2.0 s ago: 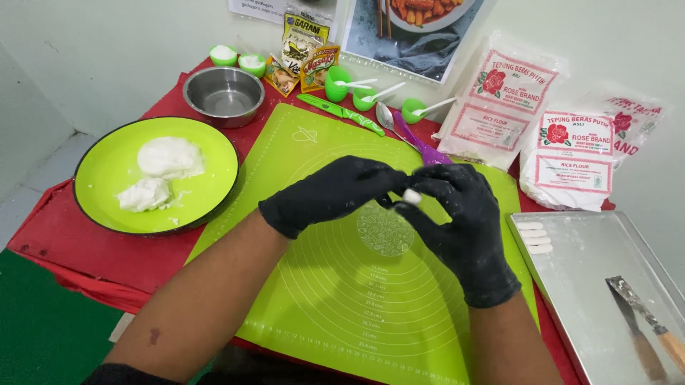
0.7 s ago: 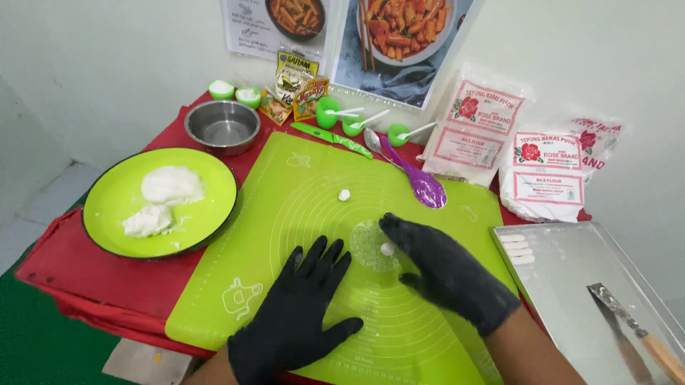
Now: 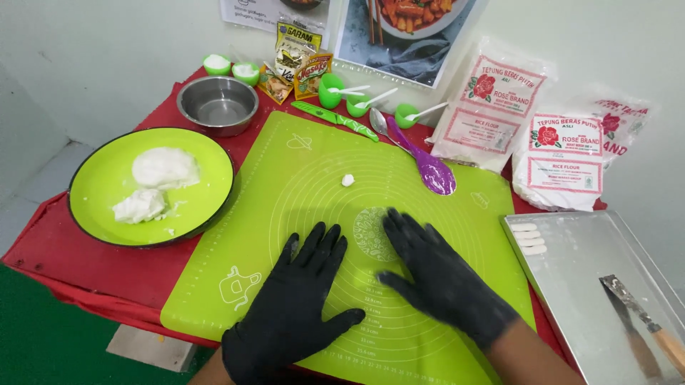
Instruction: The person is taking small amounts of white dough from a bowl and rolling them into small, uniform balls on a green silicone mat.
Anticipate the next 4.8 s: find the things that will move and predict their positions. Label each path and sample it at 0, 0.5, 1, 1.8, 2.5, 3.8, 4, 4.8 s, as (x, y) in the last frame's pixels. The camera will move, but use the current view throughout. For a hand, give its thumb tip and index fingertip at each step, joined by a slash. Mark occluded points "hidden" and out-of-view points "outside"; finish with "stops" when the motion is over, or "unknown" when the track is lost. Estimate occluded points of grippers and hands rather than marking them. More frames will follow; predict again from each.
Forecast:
small white dough piece: hidden hidden (407, 257) (392, 235) (381, 229) (385, 237) (378, 220) (404, 263)
right hand: (379, 276)/(384, 219) (381, 270)/(386, 215) (405, 321)/(407, 256) (387, 281)/(389, 222) (364, 266)/(375, 204) (368, 265)/(377, 205) (354, 219)/(366, 170) (411, 337)/(410, 264)

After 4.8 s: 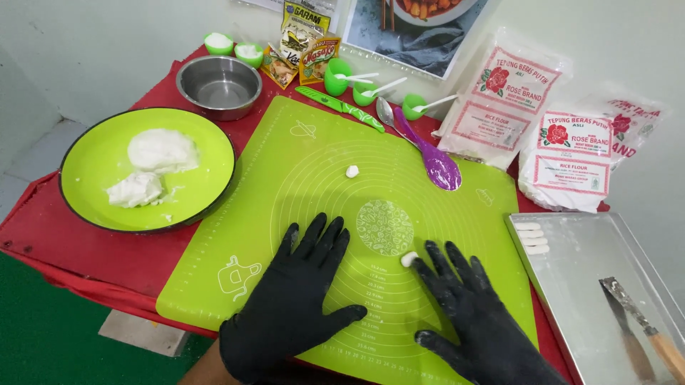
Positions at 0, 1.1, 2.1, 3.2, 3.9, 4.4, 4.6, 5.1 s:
small white dough piece: (409, 259) (411, 251) (385, 220) hidden (397, 242) (377, 202) (379, 208) (401, 243)
right hand: (413, 333)/(416, 260) (406, 312)/(416, 246) (371, 244)/(384, 193) (355, 208)/(372, 165) (393, 308)/(405, 242) (354, 210)/(372, 161) (362, 239)/(379, 184) (409, 304)/(416, 240)

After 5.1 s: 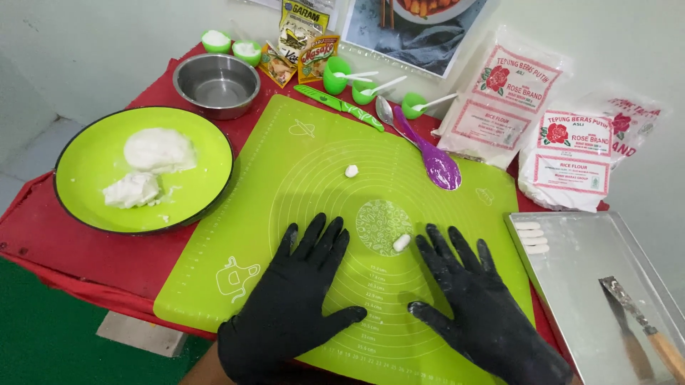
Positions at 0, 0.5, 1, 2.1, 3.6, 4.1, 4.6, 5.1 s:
small white dough piece: (401, 243) (377, 208) (389, 228) (381, 210) (395, 241) stops
right hand: (410, 304)/(416, 239) (354, 215)/(374, 169) (382, 285)/(394, 223) (368, 247)/(384, 192) (392, 318)/(397, 245) (354, 242)/(370, 185) (371, 269)/(373, 209) (397, 308)/(399, 241)

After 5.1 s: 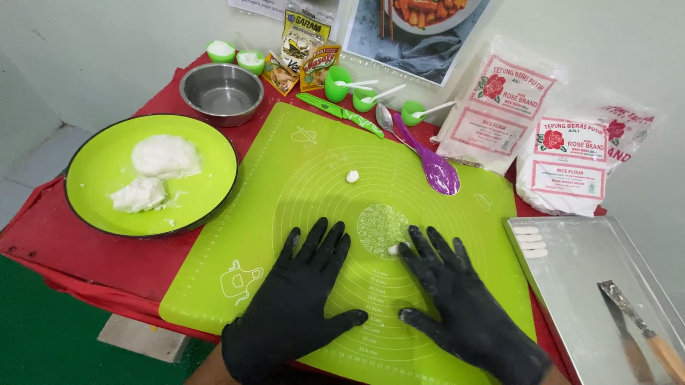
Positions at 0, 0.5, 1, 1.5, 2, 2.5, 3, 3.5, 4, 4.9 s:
small white dough piece: (395, 249) (372, 212) (392, 248) (397, 251) (382, 211) (392, 244) (393, 252) (377, 216) (399, 248) (374, 215)
right hand: (398, 311)/(400, 245) (352, 218)/(365, 170) (395, 307)/(394, 242) (398, 303)/(403, 239) (362, 212)/(371, 164) (394, 308)/(397, 239) (392, 309)/(396, 241) (358, 222)/(367, 172) (393, 316)/(394, 247) (354, 227)/(364, 173)

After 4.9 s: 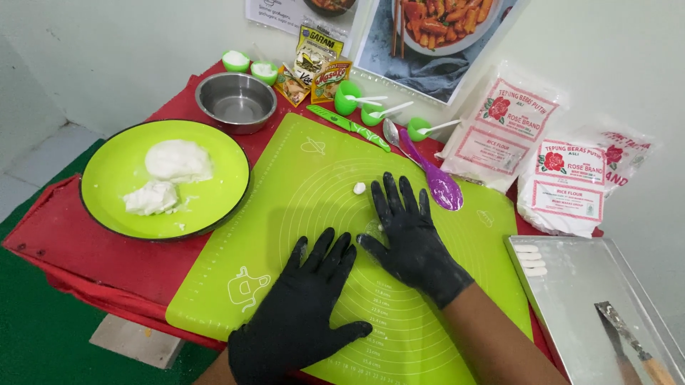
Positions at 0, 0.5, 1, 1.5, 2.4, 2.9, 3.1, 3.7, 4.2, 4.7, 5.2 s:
small white dough piece: (381, 227) (408, 264) (392, 245) (385, 228) (393, 244) (388, 228) (397, 245) (404, 261) (389, 221) (399, 255) (403, 260)
right hand: (361, 238)/(372, 185) (401, 335)/(402, 266) (378, 279)/(387, 221) (370, 241)/(376, 194) (379, 274)/(389, 215) (373, 244)/(385, 192) (388, 291)/(400, 228) (400, 311)/(409, 245) (368, 219)/(379, 172) (395, 319)/(402, 248) (402, 311)/(410, 246)

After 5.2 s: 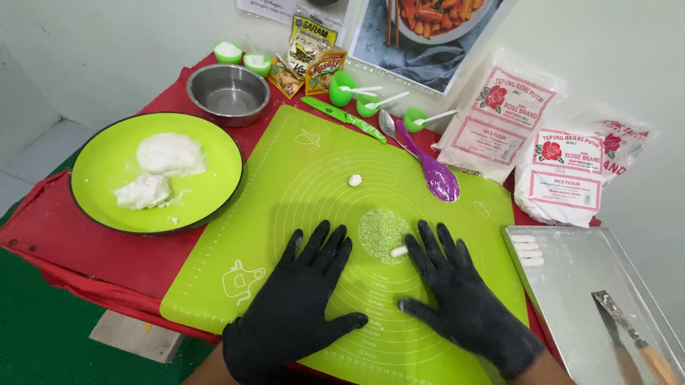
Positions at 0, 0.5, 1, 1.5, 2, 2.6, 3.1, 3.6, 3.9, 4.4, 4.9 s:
small white dough piece: (399, 251) (385, 218) (400, 251) (403, 254) (380, 216) (406, 258) (404, 253) (401, 248) (399, 246) (392, 243) (386, 225)
right hand: (399, 303)/(406, 237) (367, 227)/(376, 176) (397, 310)/(408, 243) (395, 312)/(400, 247) (358, 218)/(372, 169) (413, 323)/(423, 249) (361, 272)/(377, 211) (359, 247)/(370, 190) (384, 311)/(387, 244) (385, 286)/(391, 224) (374, 251)/(382, 196)

